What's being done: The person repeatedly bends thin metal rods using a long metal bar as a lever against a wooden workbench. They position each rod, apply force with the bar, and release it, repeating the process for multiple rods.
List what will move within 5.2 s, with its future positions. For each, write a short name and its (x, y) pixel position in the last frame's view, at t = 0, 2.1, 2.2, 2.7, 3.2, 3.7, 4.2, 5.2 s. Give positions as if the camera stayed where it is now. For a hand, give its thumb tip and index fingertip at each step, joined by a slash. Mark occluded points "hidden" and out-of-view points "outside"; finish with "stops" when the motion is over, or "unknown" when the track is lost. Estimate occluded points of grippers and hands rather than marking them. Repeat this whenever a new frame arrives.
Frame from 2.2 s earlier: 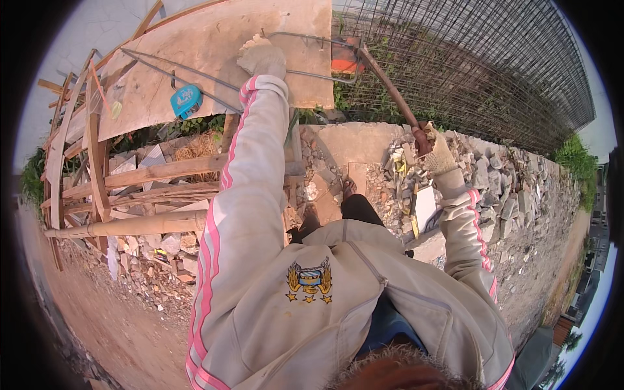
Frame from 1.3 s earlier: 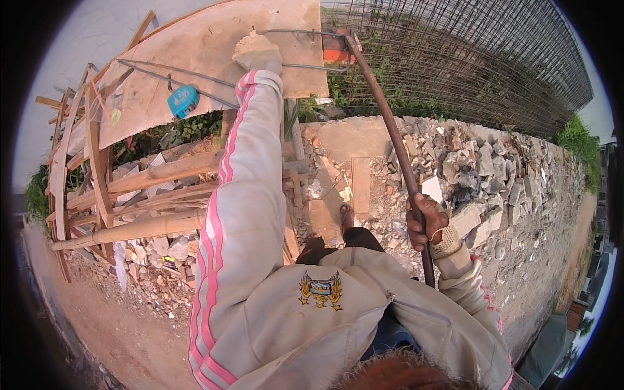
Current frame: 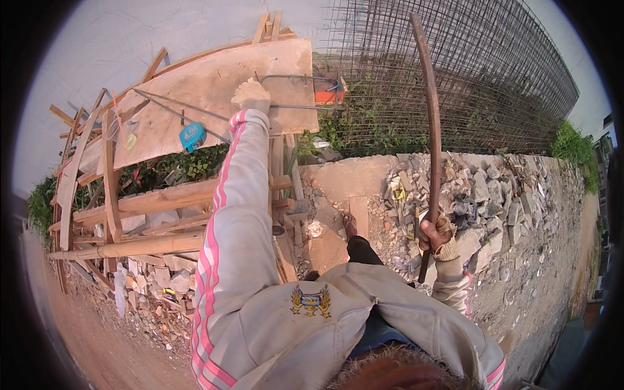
long rusty metal bending bar: (435, 141) (341, 82) (339, 80) (341, 82) (344, 80) (335, 79) (333, 82) (384, 78)
thin metal rod bent into a rectangular loop: (291, 106) (293, 113) (293, 110) (285, 116) (282, 114) (284, 111) (283, 105) (303, 106)
left hand: (263, 91)/(250, 84) (315, 160)/(302, 154) (296, 151)/(283, 147) (283, 162)/(286, 159) (270, 159)/(275, 160) (285, 144)/(272, 150) (286, 112)/(276, 107) (286, 106)/(276, 100)
right hand: (419, 218)/(422, 218) (339, 92)/(340, 92) (339, 90)/(339, 90) (342, 95)/(347, 97) (344, 93)/(351, 96) (335, 92)/(341, 93) (333, 93)/(336, 94) (396, 82)/(402, 84)

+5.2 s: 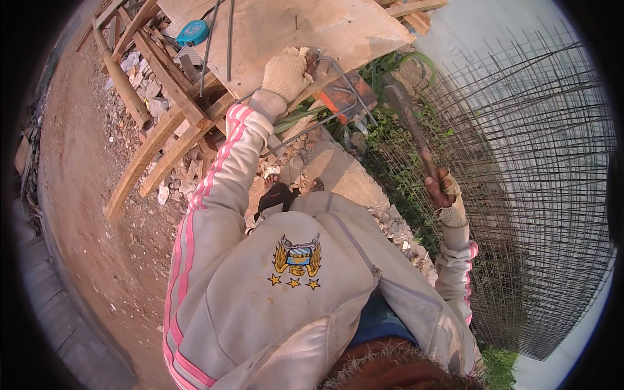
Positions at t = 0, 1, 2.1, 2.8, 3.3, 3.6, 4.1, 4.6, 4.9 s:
long rusty metal bending bar: (426, 156) (433, 123) (425, 142) (429, 140) (427, 138) (433, 138) (429, 144) (393, 186) (369, 198)
thin metal rod bent into a rectangular loop: (322, 88) (308, 100) (309, 94) (313, 96) (312, 97) (312, 97) (314, 96) (315, 101) (318, 109)
left hand: (305, 72)/(303, 58) (303, 77)/(302, 59) (303, 72)/(306, 54) (300, 75)/(301, 58) (300, 75)/(300, 59) (300, 75)/(303, 57) (302, 75)/(303, 56) (309, 70)/(312, 54) (326, 71)/(329, 52)
right hand: (428, 175)/(432, 182) (437, 128)/(449, 128) (430, 147)/(443, 149) (431, 145)/(444, 149) (430, 142)/(446, 148) (433, 142)/(448, 146) (427, 149)/(442, 149) (393, 194)/(400, 208) (363, 204)/(370, 219)

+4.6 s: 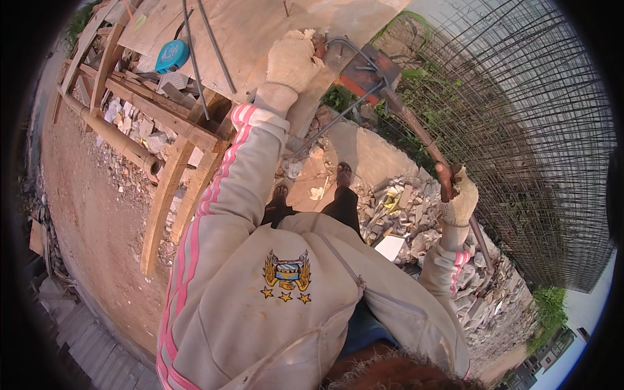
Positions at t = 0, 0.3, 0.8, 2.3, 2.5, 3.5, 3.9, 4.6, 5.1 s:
long rusty metal bending bar: (436, 156) (418, 175) (401, 215) (279, 233) (321, 238) (347, 199) (288, 298) (265, 220) (247, 205)
thin metal rod bent into a rectangular loop: (331, 88) (336, 95) (345, 94) (356, 91) (352, 87) (253, 237) (212, 297) (192, 292) (204, 269)
left hand: (314, 57)/(311, 39) (332, 53)/(329, 33) (351, 47)/(338, 29) (349, 53)/(348, 33) (362, 47)/(355, 33) (208, 231)/(215, 225) (162, 286)/(165, 273) (191, 299)/(189, 295) (197, 275)/(193, 273)
right hand: (439, 165)/(447, 176) (417, 184)/(422, 196) (396, 248)/(392, 245) (260, 258)/(252, 265) (285, 275)/(281, 282) (293, 215)/(303, 207) (247, 302)/(259, 290) (256, 244)/(263, 223) (254, 236)/(262, 222)

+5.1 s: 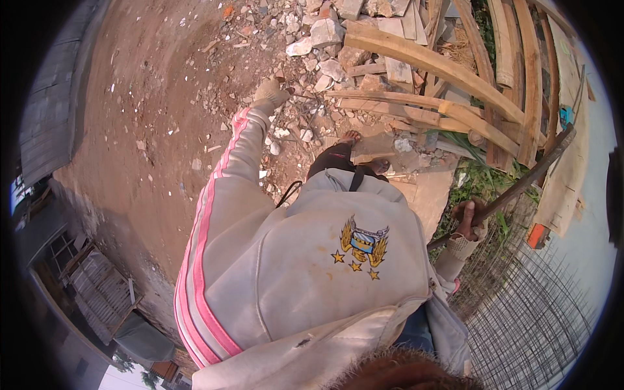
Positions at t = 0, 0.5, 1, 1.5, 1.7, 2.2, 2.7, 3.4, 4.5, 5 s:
long rusty metal bending bar: (502, 200) (507, 221) (505, 243) (524, 277) (538, 269) (535, 287) (505, 286) (516, 263) (527, 254) (529, 252)
thin metal rod: (579, 102) (579, 102) (574, 123) (569, 187) (561, 210) (567, 250) (541, 244) (533, 223) (545, 221) (543, 222)
left hand: (288, 89)/(283, 82) (389, 4)/(389, 14) (556, 144)/(555, 136) (547, 202)/(544, 202) (514, 255)/(512, 252) (486, 281)/(489, 280) (554, 212)/(548, 206) (546, 191)/(555, 185) (550, 199)/(556, 194) (550, 198)/(556, 192)
right hand: (471, 203)/(472, 199) (478, 229)/(478, 226) (484, 246)/(483, 244) (509, 266)/(508, 263) (529, 265)/(528, 259) (525, 277)/(526, 272) (489, 290)/(488, 288) (503, 270)/(501, 268) (513, 260)/(511, 261) (513, 260)/(511, 261)

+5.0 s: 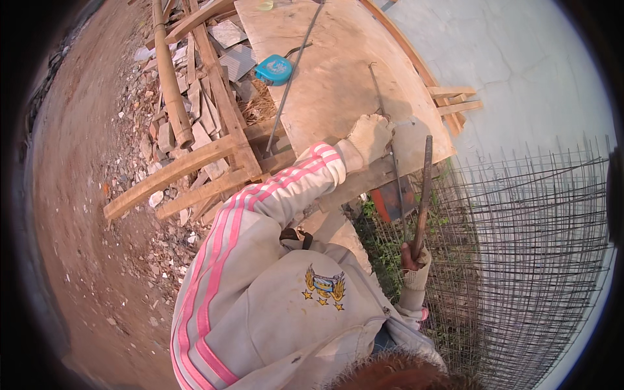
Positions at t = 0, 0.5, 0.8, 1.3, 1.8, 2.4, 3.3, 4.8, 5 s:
long rusty metal bending bar: (422, 216) (427, 232) (434, 256) (440, 177) (435, 158) (443, 236) (438, 232) (419, 274) (396, 281)
thin metal rod: (398, 177) (394, 193) (393, 214) (392, 143) (379, 98) (391, 212) (391, 210) (395, 224) (382, 227)
left hand: (385, 146)/(386, 132) (380, 142)/(384, 122) (375, 138)/(379, 124) (389, 137)/(384, 126) (388, 133)/(383, 123) (375, 137)/(375, 120) (380, 134)/(375, 121) (346, 294)/(346, 299) (316, 262)/(325, 262)
right hand: (404, 244)/(406, 245) (414, 249)/(416, 252) (434, 277)/(432, 284) (392, 187)/(393, 194) (390, 173)/(388, 180) (451, 251)/(451, 257) (447, 242)/(451, 244) (415, 280)/(422, 284) (393, 284)/(393, 292)

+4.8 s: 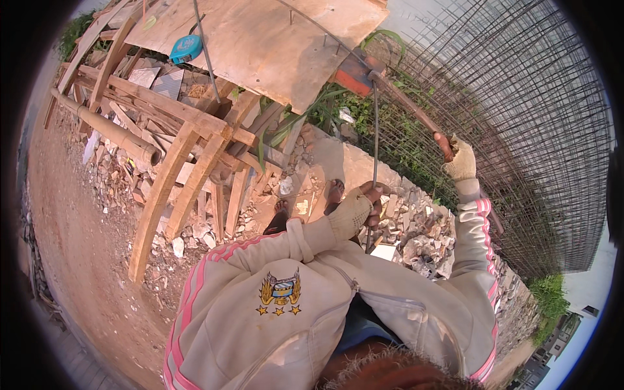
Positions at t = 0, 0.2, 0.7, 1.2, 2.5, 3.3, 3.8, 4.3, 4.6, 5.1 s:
long rusty metal bending bar: (437, 135) (420, 150) (409, 167) (410, 164) (390, 168) (410, 150) (408, 145) (482, 101) (445, 112) (444, 117)
thin metal rod: (376, 93) (363, 94) (367, 84) (366, 86) (363, 79) (370, 76) (400, 47) outside (356, 20) (348, 52)
left hand: (381, 187)/(385, 194) (328, 170)/(339, 167) (311, 165)/(320, 154) (313, 157)/(319, 147) (285, 130)/(294, 120) (278, 147)/(274, 137) (312, 153)/(309, 148) (267, 133)/(262, 133) (268, 140)/(262, 145) (277, 139)/(272, 138)
right hand: (437, 140)/(447, 143) (418, 152)/(426, 165) (409, 169)/(407, 182) (409, 163)/(416, 171) (382, 166)/(391, 177) (390, 150)/(389, 161) (395, 146)/(395, 159) (466, 104)/(467, 97) (433, 116)/(430, 115) (437, 124)/(438, 122)

